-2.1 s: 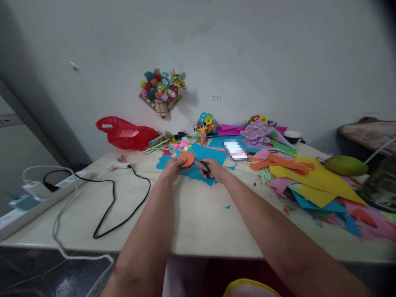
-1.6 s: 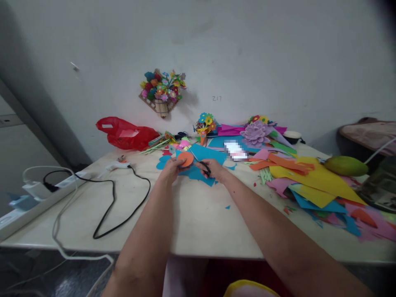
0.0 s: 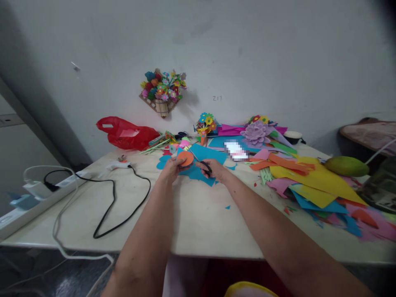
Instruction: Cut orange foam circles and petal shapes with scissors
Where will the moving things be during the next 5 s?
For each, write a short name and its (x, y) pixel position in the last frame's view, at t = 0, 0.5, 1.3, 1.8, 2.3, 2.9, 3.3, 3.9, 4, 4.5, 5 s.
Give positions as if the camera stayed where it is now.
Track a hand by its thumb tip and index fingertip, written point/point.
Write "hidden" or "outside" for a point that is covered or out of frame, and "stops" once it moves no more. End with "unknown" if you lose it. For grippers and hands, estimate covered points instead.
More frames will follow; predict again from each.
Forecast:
orange foam circle with blue foam backing: (185, 159) (186, 159) (185, 160) (184, 159) (183, 158) (185, 159) (184, 158) (183, 158) (182, 158) (184, 159) (193, 166)
left hand: (187, 159)/(186, 157) (188, 160)/(187, 157) (187, 160)/(187, 157) (186, 159)/(185, 156) (186, 159)/(184, 155) (188, 159)/(186, 154) (186, 159)/(186, 155) (186, 158)/(185, 155) (186, 158)/(184, 155) (186, 159)/(185, 156) (196, 167)/(195, 165)
right hand: (190, 163)/(200, 168) (191, 162)/(198, 167) (189, 163)/(199, 168) (189, 165)/(198, 169) (190, 166)/(199, 170) (190, 164)/(197, 169) (189, 165)/(197, 169) (189, 166)/(199, 170) (190, 166)/(199, 170) (191, 162)/(197, 168) (191, 160)/(200, 159)

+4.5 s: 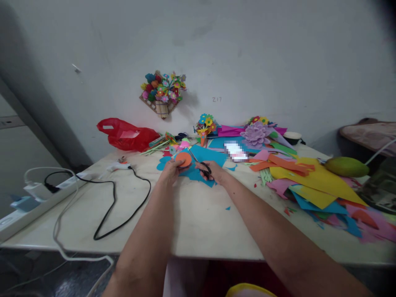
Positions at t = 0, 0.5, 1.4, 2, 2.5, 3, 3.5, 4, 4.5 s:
orange foam circle with blue foam backing: (184, 160) (193, 167) (189, 159) stops
black-handled scissors: (201, 165) (205, 161) (206, 158) (202, 164) stops
left hand: (186, 160)/(185, 157) (196, 168)/(195, 166) (193, 159)/(190, 157) (188, 156)/(184, 156) stops
right hand: (191, 163)/(197, 169) (191, 161)/(200, 160) (195, 159)/(201, 158) (191, 163)/(199, 168) stops

